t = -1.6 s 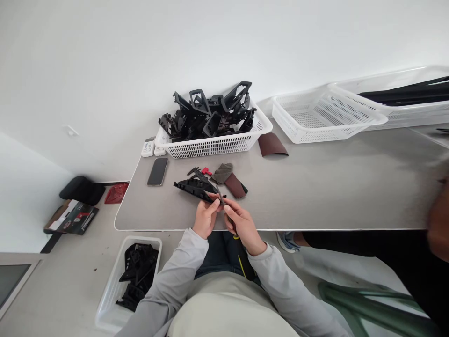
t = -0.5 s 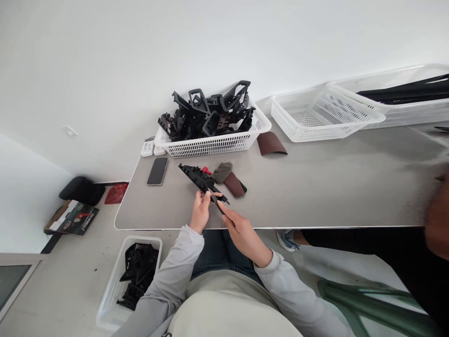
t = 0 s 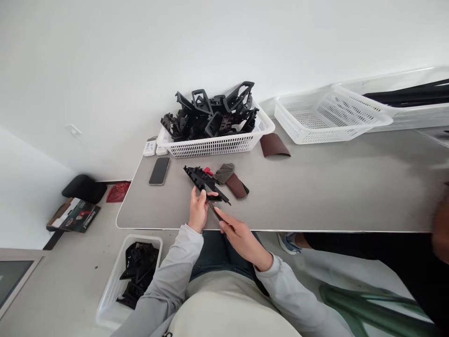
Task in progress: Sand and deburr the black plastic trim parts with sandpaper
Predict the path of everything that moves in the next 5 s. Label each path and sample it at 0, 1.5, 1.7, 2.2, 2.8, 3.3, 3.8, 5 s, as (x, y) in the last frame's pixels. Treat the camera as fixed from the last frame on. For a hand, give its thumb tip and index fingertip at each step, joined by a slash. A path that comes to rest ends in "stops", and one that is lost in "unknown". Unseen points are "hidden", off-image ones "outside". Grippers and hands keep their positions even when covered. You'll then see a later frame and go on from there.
metal file with black and yellow handle: (234, 234) (234, 244) (235, 248) (240, 243) (240, 236) (238, 235) (236, 239) (240, 247)
left hand: (205, 188)/(202, 182) (204, 190)/(204, 190) (204, 190)/(205, 192) (209, 193)/(203, 190) (211, 194)/(206, 187) (207, 192)/(204, 185) (203, 192)/(195, 187) (206, 193)/(195, 189)
right hand: (220, 220)/(212, 207) (219, 216)/(214, 202) (217, 217)/(212, 203) (226, 214)/(221, 199) (225, 219)/(219, 203) (224, 219)/(218, 203) (223, 214)/(217, 200) (221, 216)/(215, 203)

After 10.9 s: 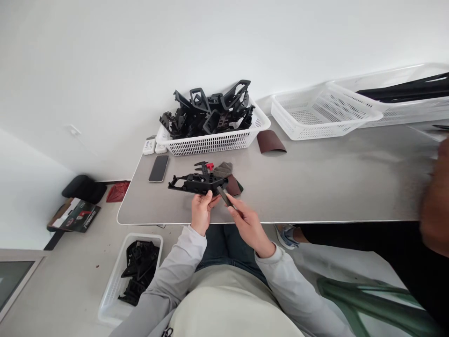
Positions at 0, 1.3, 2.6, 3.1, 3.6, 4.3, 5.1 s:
black plastic trim part: (196, 185) (213, 187) (202, 181) (207, 185) (206, 187) (198, 185) (200, 195)
metal file with black and yellow handle: hidden (240, 227) (242, 230) (243, 230) (242, 227) (244, 230) (237, 239)
left hand: (213, 190)/(211, 191) (212, 191)/(211, 192) (212, 189)/(210, 191) (207, 189)/(207, 192) (215, 195)/(208, 194) (214, 196)/(206, 191) (209, 201)/(202, 198)

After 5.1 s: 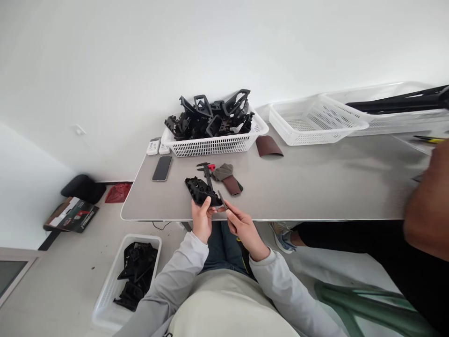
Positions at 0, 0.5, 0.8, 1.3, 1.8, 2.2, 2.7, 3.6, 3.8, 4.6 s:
black plastic trim part: (203, 192) (202, 190) (201, 187) (202, 181) (202, 181) (203, 180) (203, 181) (203, 181) (203, 181) (204, 177)
metal file with black and yellow handle: (238, 234) (241, 231) (243, 229) (240, 224) (235, 225) (236, 224) (236, 223) (235, 217) (234, 218) (242, 212)
left hand: (211, 197)/(205, 195) (215, 198)/(214, 198) (210, 195)/(209, 191) (209, 191)/(207, 190) (203, 191)/(193, 183) (201, 191)/(199, 189) (201, 192)/(197, 189) (202, 198)/(192, 186) (204, 198)/(193, 186) (191, 189)/(187, 183)

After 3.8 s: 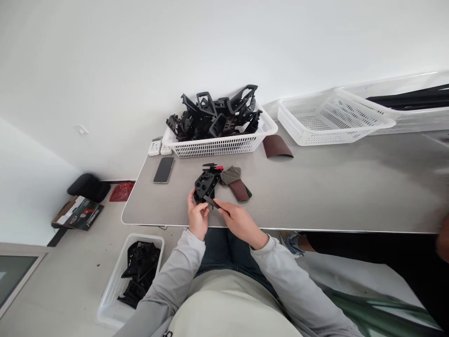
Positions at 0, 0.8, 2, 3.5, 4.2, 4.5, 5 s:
black plastic trim part: (206, 184) (207, 181) (193, 194) (206, 195) (218, 204) (224, 202) (214, 188)
metal file with black and yellow handle: (239, 225) (248, 220) (243, 223) (252, 225) (249, 235) (251, 236) (238, 208)
left hand: (206, 203)/(195, 190) (192, 194)/(188, 187) (214, 196)/(214, 194) (216, 203)/(217, 201) (220, 223)/(220, 218) (217, 204)/(221, 204) (173, 170)/(162, 169)
right hand: (220, 208)/(212, 199) (237, 193)/(231, 182) (228, 203)/(223, 191) (239, 198)/(233, 190) (232, 204)/(227, 196) (232, 200)/(229, 191) (220, 181)/(217, 178)

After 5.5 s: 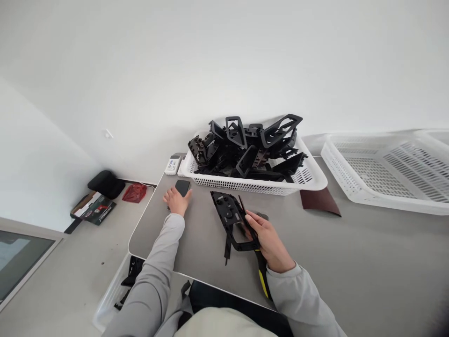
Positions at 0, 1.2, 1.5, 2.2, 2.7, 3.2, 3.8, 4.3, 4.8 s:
metal file with black and yellow handle: (257, 249) (252, 250) (254, 251) (253, 249) (252, 251) (252, 251) (251, 252) (252, 249) (263, 233)
left hand: (190, 190)/(179, 189) (231, 208)/(226, 201) (237, 223)/(226, 196) (234, 211)/(231, 203) (229, 205)/(227, 209) (227, 204)/(228, 208) (220, 200)/(224, 209) (216, 198)/(224, 207) (220, 201)/(226, 207)

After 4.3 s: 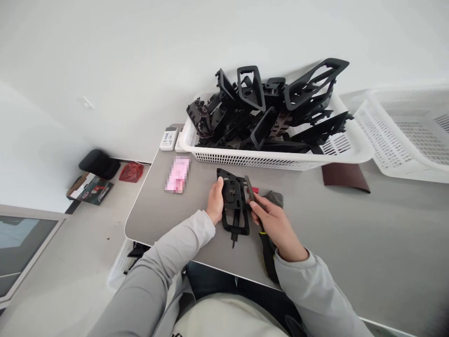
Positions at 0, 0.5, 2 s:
metal file with black and yellow handle: (262, 231) (278, 215) (287, 220)
left hand: (221, 176)/(230, 186) (226, 179)/(232, 186) (230, 179)/(233, 188)

